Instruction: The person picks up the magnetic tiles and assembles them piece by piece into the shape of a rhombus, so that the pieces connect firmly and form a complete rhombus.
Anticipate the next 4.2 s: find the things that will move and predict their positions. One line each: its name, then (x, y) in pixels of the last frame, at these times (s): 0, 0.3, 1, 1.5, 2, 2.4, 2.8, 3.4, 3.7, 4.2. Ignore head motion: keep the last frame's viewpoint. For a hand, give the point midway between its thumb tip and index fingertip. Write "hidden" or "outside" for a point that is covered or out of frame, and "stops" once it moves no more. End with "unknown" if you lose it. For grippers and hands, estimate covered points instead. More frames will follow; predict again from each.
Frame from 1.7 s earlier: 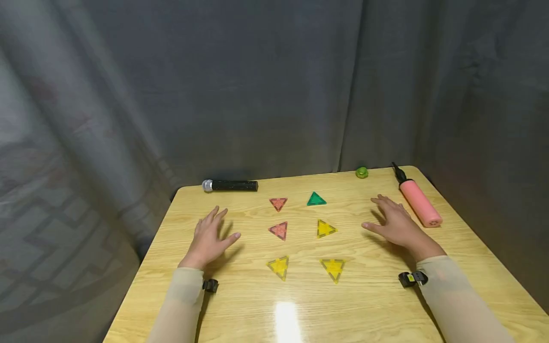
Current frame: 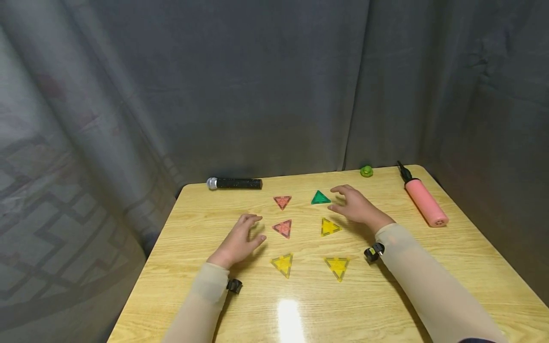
red triangular magnetic tile: (284, 228) (284, 228) (284, 228) (280, 228) (271, 226) (265, 226) (262, 226) stops
left hand: (266, 228) (271, 232) (287, 242) (284, 243) (273, 241) (265, 240) (260, 239) stops
right hand: (334, 199) (329, 198) (314, 200) (306, 201) (300, 203) (292, 205) (289, 204) (287, 200) stops

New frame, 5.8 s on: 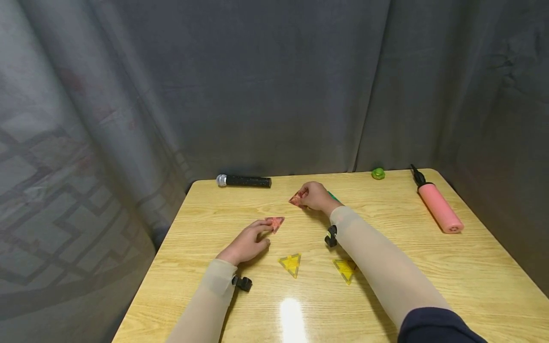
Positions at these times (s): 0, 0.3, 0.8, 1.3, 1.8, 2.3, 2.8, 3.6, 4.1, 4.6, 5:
red triangular magnetic tile: (297, 200) (297, 199) (301, 197) (304, 199) (304, 204) (300, 207) (299, 209) stops
red triangular magnetic tile: (275, 223) (277, 222) (282, 223) (286, 222) (289, 223) (292, 223) (293, 223) stops
left hand: (274, 235) (276, 233) (281, 234) (286, 234) (288, 235) (292, 235) (293, 236) stops
right hand: (301, 199) (304, 198) (308, 196) (312, 198) (311, 203) (306, 206) (304, 209) (303, 216) (305, 220) (307, 222) (311, 222)

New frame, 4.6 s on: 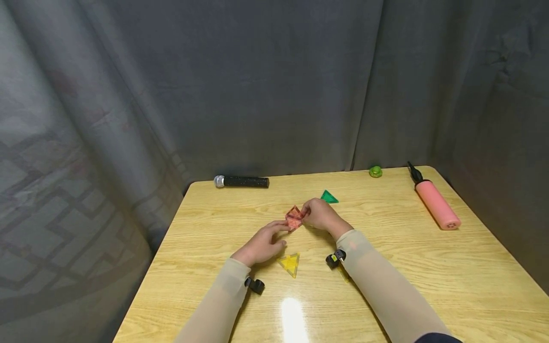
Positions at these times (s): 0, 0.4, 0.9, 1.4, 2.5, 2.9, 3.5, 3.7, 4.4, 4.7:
red triangular magnetic tile: (294, 213) (297, 213) (303, 212) stops
yellow triangular magnetic tile: (291, 264) (291, 264) (291, 264) (291, 264) (290, 262) (290, 262) (286, 255) (284, 251) (282, 243) (280, 239)
left hand: (292, 236) (291, 240) (291, 251) (295, 261) (302, 269) (302, 268) (297, 261) (296, 257) (287, 243) (283, 240)
right hand: (306, 221) (309, 221) (314, 221) stops

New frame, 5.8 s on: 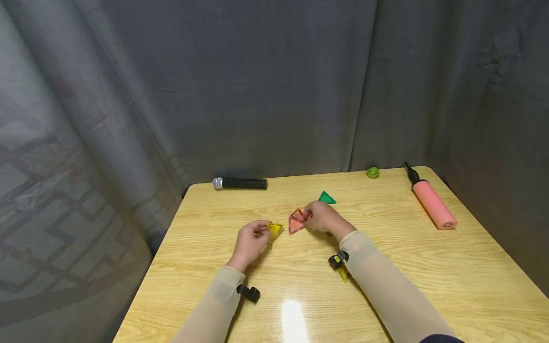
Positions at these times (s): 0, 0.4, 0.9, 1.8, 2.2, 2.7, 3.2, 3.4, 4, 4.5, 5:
red triangular magnetic tile: (298, 215) (297, 217) (295, 217) (292, 218) (293, 218) (292, 219) stops
left hand: (274, 230) (275, 227) (278, 224) (281, 223) (283, 224) (284, 225) (285, 226) stops

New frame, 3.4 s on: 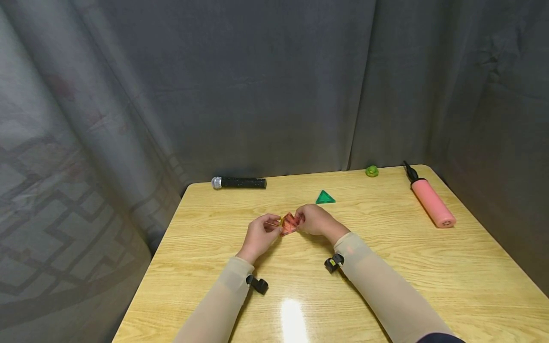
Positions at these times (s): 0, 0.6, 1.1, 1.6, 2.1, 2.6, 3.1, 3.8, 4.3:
red triangular magnetic tile: (290, 219) (289, 221) (290, 222) (290, 222) (290, 223) (288, 222) (282, 220) (271, 218) (271, 218)
red triangular magnetic tile: (288, 228) (288, 229) (289, 229) (289, 229) (288, 229) (286, 228) (281, 226) (269, 225) (269, 225)
yellow triangular magnetic tile: (280, 223) (282, 223) (283, 223) (283, 224) (281, 224) (279, 224) (274, 223) (262, 222) (262, 222)
left hand: (285, 226) (286, 226) (287, 226) (287, 227) (285, 227) (284, 227) (278, 226) (267, 224) (266, 224)
right hand: (301, 229) (300, 229) (300, 228) (300, 227) (307, 220) (324, 221) (330, 225) stops

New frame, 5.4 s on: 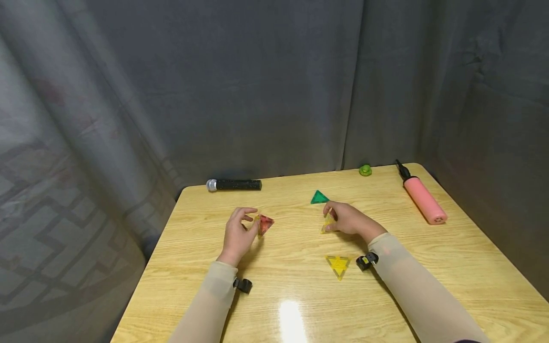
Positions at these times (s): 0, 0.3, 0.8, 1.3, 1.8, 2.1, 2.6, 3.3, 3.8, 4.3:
yellow triangular magnetic tile: (329, 225) (328, 226) (327, 221) (330, 215) (333, 209) (336, 208) (338, 208) (338, 208) (336, 207) (334, 206)
yellow triangular magnetic tile: (339, 264) (339, 264) (339, 264) (339, 264) (339, 264) (339, 264) (341, 263) (338, 259) (335, 255) (329, 248)
left hand: (261, 217) (267, 218) (280, 224) (308, 244) (329, 265) (338, 272) (349, 286) (345, 285) (339, 278) (331, 268)
right hand: (328, 223) (329, 220) (331, 214) (335, 209) (341, 206) (344, 205) (347, 204) (346, 205) stops

